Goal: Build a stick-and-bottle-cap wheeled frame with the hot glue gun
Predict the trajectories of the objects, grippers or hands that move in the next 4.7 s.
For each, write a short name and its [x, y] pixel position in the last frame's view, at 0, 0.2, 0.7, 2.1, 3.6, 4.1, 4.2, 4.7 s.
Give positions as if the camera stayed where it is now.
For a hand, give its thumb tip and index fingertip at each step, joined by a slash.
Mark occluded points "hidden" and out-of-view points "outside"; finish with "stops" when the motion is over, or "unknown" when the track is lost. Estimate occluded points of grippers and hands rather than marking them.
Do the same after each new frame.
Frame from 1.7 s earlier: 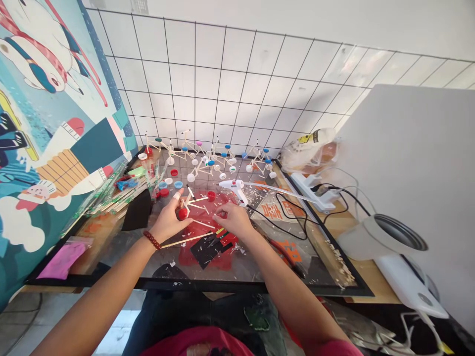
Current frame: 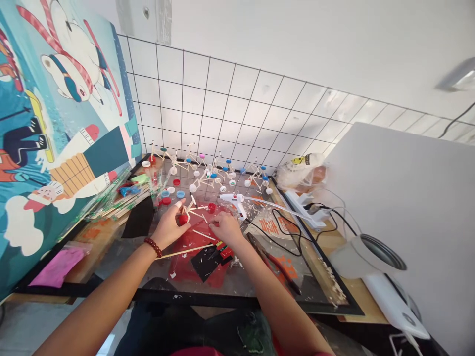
white hot glue gun: [234, 200] [234, 200] [234, 200] [249, 197] [237, 204] stops
stick frame with red bottle cap: [191, 211] [190, 211] [192, 210] [210, 208] stops
left hand: [189, 223]/[185, 199] [189, 223]/[185, 199] [189, 224]/[187, 199] [223, 236]/[229, 229] [202, 200]/[184, 180] stops
right hand: [212, 223]/[209, 225] [208, 224]/[205, 226] [208, 222]/[207, 222] [244, 200]/[242, 200] [240, 209]/[233, 216] [239, 209]/[233, 216] [239, 210]/[233, 218] [241, 208]/[237, 216]

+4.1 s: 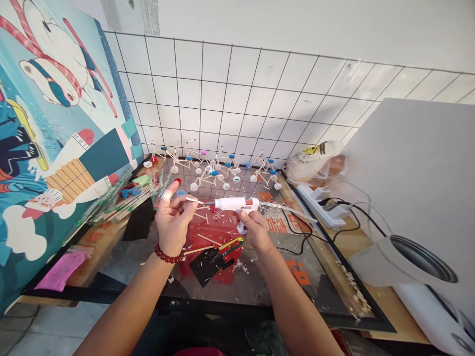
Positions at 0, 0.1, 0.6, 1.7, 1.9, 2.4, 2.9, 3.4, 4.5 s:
white hot glue gun: [236, 205] [236, 205] [238, 204] [247, 198] [251, 197] [241, 206] stops
short wooden stick: [194, 201] [194, 201] [196, 200] [200, 204] [200, 207] [203, 208] [205, 209] hidden [220, 216]
left hand: [196, 203]/[177, 182] [196, 202]/[177, 182] [196, 202]/[178, 182] [201, 206]/[181, 183] [203, 209]/[189, 185] [205, 211]/[195, 185] [207, 213]/[200, 187] [212, 224]/[216, 196] [194, 220]/[189, 198]
right hand: [238, 211]/[233, 218] [238, 211]/[234, 220] [240, 210]/[237, 218] [247, 203]/[240, 210] [251, 202]/[243, 206] [239, 211]/[237, 211] [252, 222]/[255, 225] [217, 222]/[210, 220] [223, 218]/[222, 215]

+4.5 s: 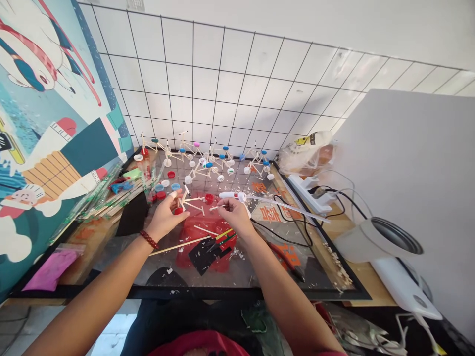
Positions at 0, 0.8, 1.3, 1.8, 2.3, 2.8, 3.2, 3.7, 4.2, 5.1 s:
short wooden stick: [216, 207] [208, 210] stops
left hand: [190, 212]/[184, 190] [188, 214]/[188, 198] [188, 215]/[190, 200] [189, 215]/[190, 202] [193, 212]/[191, 192] [191, 211]/[194, 196] stops
right hand: [218, 209]/[217, 207] [212, 208]/[207, 209] [212, 208]/[208, 209] [211, 206]/[209, 210] [209, 211]/[206, 211] stops

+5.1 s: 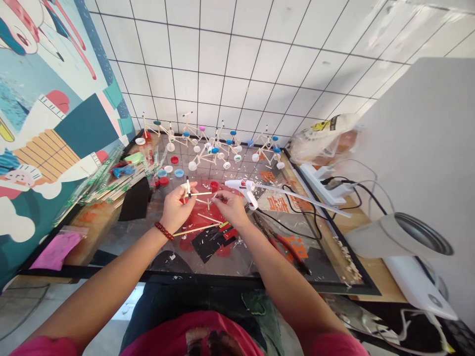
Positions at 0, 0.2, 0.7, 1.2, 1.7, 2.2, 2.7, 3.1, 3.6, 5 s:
left hand: [195, 195]/[196, 185] [196, 195]/[198, 185] [196, 196]/[198, 185] [196, 196]/[198, 185] [196, 195]/[198, 186] [197, 199]/[195, 181] [196, 197]/[196, 183] [196, 197]/[196, 183] [196, 198]/[196, 184] [196, 208]/[200, 185]
right hand: [213, 199]/[211, 201] [214, 198]/[212, 199] [213, 199]/[211, 201] [213, 199]/[211, 202] [212, 199]/[211, 202] [213, 199]/[209, 203] [213, 198]/[208, 203] [212, 199]/[208, 203] [213, 199]/[207, 202] [214, 200]/[206, 190]

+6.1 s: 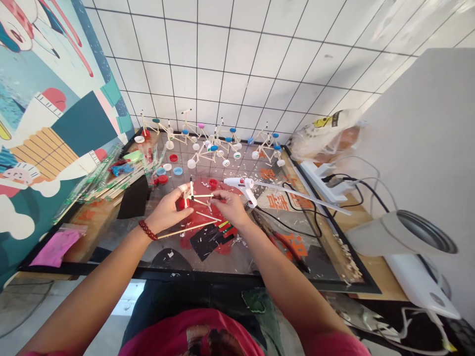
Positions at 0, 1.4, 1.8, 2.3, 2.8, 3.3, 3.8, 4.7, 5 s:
left hand: [193, 208]/[193, 184] [193, 201]/[189, 181] stops
right hand: [211, 200]/[208, 200] [209, 202]/[208, 203] [210, 202]/[209, 203] [207, 211]/[204, 193] [207, 209]/[205, 189] [213, 199]/[205, 195] [211, 199]/[206, 201] [211, 198]/[208, 205] [211, 199]/[208, 204]

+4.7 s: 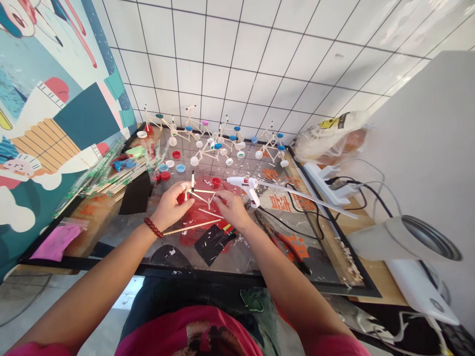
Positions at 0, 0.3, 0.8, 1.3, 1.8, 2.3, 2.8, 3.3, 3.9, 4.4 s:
left hand: [193, 198]/[196, 185] [193, 198]/[196, 185] [198, 197]/[195, 176] [198, 197]/[198, 179] [198, 196]/[198, 179] [200, 196]/[200, 190] [200, 195]/[200, 192] [200, 204]/[198, 174] [198, 206]/[194, 173] [198, 205]/[194, 173]

